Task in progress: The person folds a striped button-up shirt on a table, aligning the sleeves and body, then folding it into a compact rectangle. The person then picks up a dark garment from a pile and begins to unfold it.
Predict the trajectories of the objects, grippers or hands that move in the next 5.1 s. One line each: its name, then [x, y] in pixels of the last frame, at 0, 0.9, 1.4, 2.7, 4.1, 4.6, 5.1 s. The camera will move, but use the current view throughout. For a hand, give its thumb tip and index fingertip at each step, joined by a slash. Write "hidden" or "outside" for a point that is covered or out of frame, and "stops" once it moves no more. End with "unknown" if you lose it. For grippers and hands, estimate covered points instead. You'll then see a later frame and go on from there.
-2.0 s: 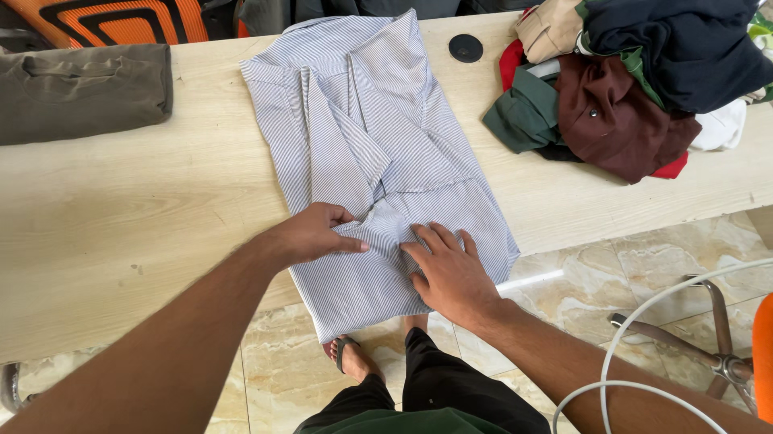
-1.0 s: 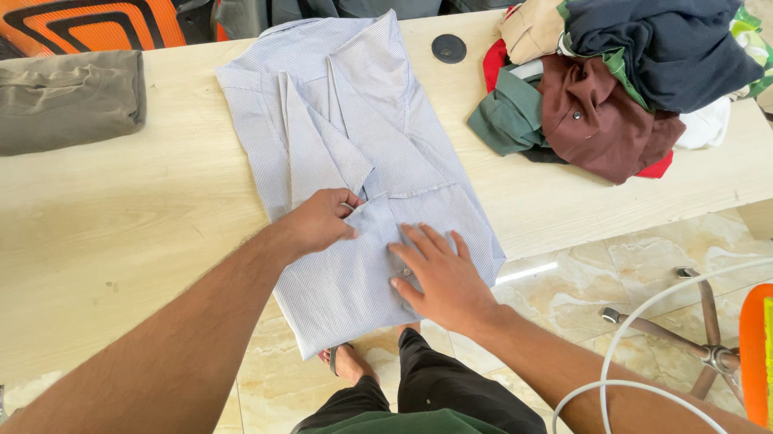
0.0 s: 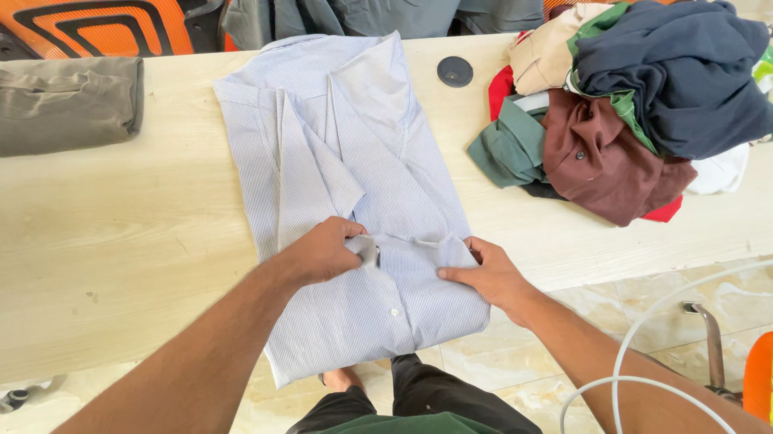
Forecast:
left hand: [353, 267]/[367, 257] [368, 259]/[356, 233] [368, 251]/[365, 236] [301, 297]/[254, 261] [250, 306]/[260, 283] [253, 312]/[265, 291] [256, 318]/[272, 294]
right hand: [442, 274]/[447, 256] [465, 250]/[442, 248] [437, 255]/[442, 248] [419, 308]/[421, 264] [422, 338]/[422, 264] [425, 348]/[414, 278] [427, 349]/[393, 284]

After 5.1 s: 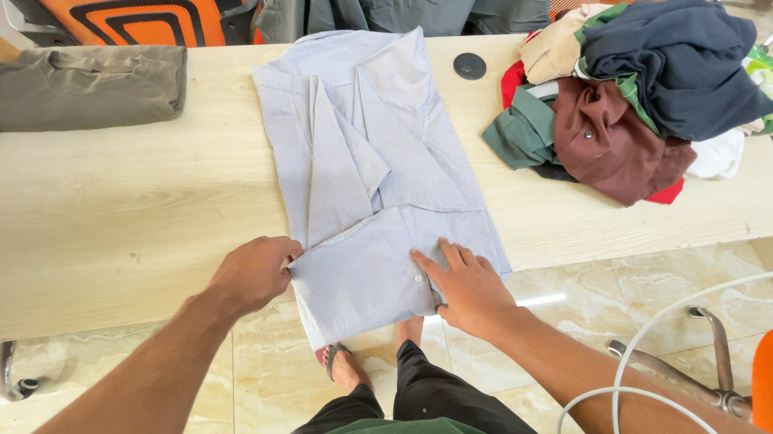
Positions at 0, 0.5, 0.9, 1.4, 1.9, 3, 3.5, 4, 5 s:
light blue striped button-up shirt: [377, 187] [378, 184] [379, 185] [378, 183] [379, 190] [380, 195] [390, 198] [396, 202] [384, 179]
left hand: [284, 276]/[298, 257] [284, 254]/[289, 248] [310, 287]/[293, 293] [324, 309]/[308, 317] [323, 314]/[316, 317] [334, 313]/[311, 291] [345, 322]/[317, 296] [330, 329]/[281, 289] [336, 271]/[306, 250]
right hand: [442, 313]/[412, 250] [444, 312]/[415, 252] [426, 308]/[427, 260] [461, 269]/[510, 247] [481, 265]/[502, 272] [477, 284]/[478, 276] [491, 287]/[524, 255] [499, 278]/[511, 250] [483, 247]/[482, 241]

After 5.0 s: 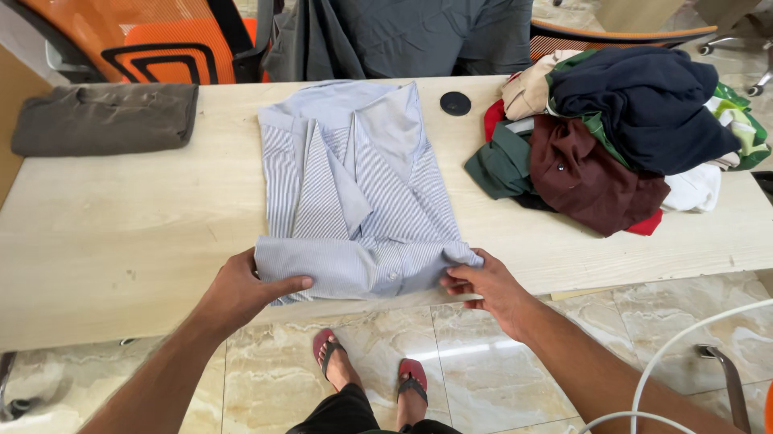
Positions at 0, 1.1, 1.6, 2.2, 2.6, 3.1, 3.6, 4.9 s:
light blue striped button-up shirt: [360, 203] [364, 192] [361, 192] [354, 193] [345, 191] [343, 190] [348, 192] [354, 194]
left hand: [309, 285]/[286, 266] [359, 297]/[339, 222] [355, 292]/[343, 256] [361, 294]/[351, 259] [354, 286]/[344, 267] [356, 263]/[354, 249] [333, 273]/[294, 240] [282, 226]/[282, 234]
right hand: [452, 269]/[454, 264] [439, 255]/[466, 234] [419, 288]/[409, 254] [394, 282]/[380, 252] [380, 295]/[378, 257] [371, 276]/[380, 255] [375, 264]/[405, 246] [404, 247]/[410, 225]

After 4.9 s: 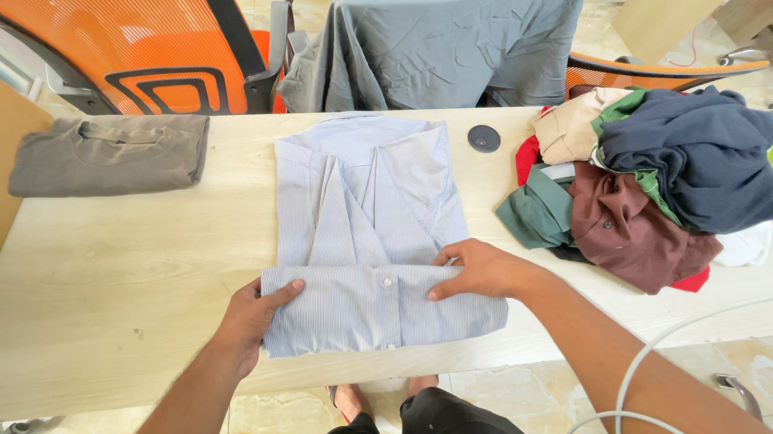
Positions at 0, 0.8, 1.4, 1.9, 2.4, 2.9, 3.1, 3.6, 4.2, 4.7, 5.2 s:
left hand: [299, 280]/[296, 281] [298, 338]/[285, 325] [285, 341]/[289, 316] [270, 350]/[265, 330] [288, 353]/[274, 322] [283, 340]/[282, 321] [268, 332]/[270, 312] [264, 336]/[277, 313] [273, 335]/[275, 320] [274, 345]/[280, 327] [275, 360]/[275, 345]
right hand: [434, 302]/[437, 270] [457, 289]/[444, 298] [461, 301]/[448, 293] [458, 325]/[449, 302] [459, 338]/[456, 304] [453, 296]/[453, 297] [453, 278]/[449, 280] [454, 296]/[444, 284] [462, 310]/[452, 292] stops

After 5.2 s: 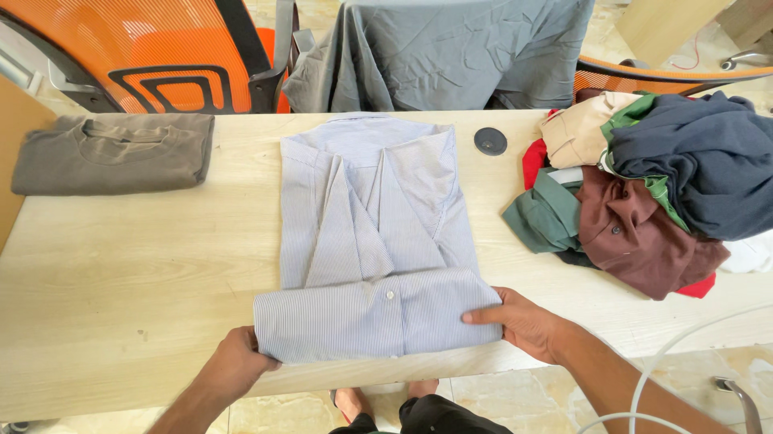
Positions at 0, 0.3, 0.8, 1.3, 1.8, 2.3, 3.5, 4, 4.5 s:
light blue striped button-up shirt: [378, 241] [377, 237] [377, 220] [375, 206] [377, 206] [381, 211] [385, 216] stops
left hand: [277, 363]/[277, 347] [289, 336]/[285, 308] [298, 280]/[300, 274] [295, 254]/[302, 245] [306, 244]/[312, 249] [321, 294]/[315, 261] [324, 265]/[324, 261] [325, 260]/[324, 265] [316, 264]/[306, 264]
right hand: [466, 318]/[455, 302] [472, 299]/[460, 290] [469, 260]/[457, 255] [466, 232]/[452, 227] [468, 267]/[455, 256] [474, 247]/[455, 250] [481, 238]/[457, 249] [466, 274]/[455, 257] [464, 253]/[460, 256]

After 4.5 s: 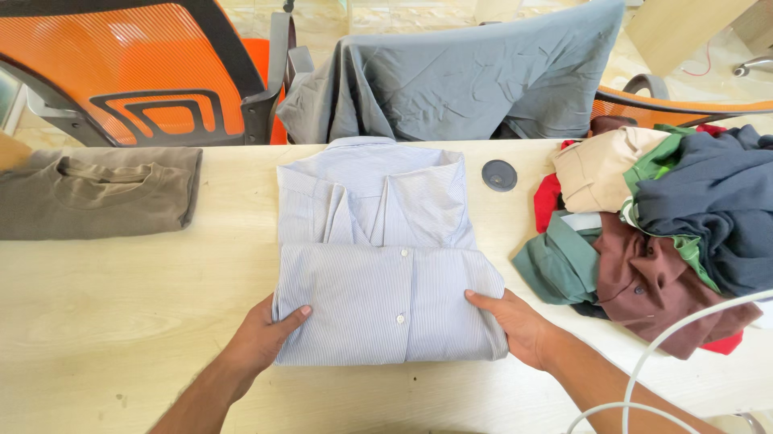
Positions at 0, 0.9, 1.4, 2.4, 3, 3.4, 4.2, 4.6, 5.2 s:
light blue striped button-up shirt: [382, 256] [381, 253] [382, 255] [380, 271] [380, 271] [379, 273] [380, 275] [381, 271] [375, 275]
left hand: [310, 307]/[300, 301] [305, 304]/[295, 298] [305, 349]/[291, 311] [297, 385]/[290, 378] [297, 383]/[293, 382] [284, 392]/[292, 379] [303, 337]/[292, 329] [297, 333]/[275, 329] [302, 337]/[259, 285]
right hand: [468, 292]/[464, 290] [477, 276]/[464, 266] [471, 335]/[461, 299] [463, 359]/[471, 333] [472, 359]/[472, 337] [477, 336]/[471, 334] [481, 312]/[472, 302] [480, 311]/[471, 302] [476, 308]/[496, 263]

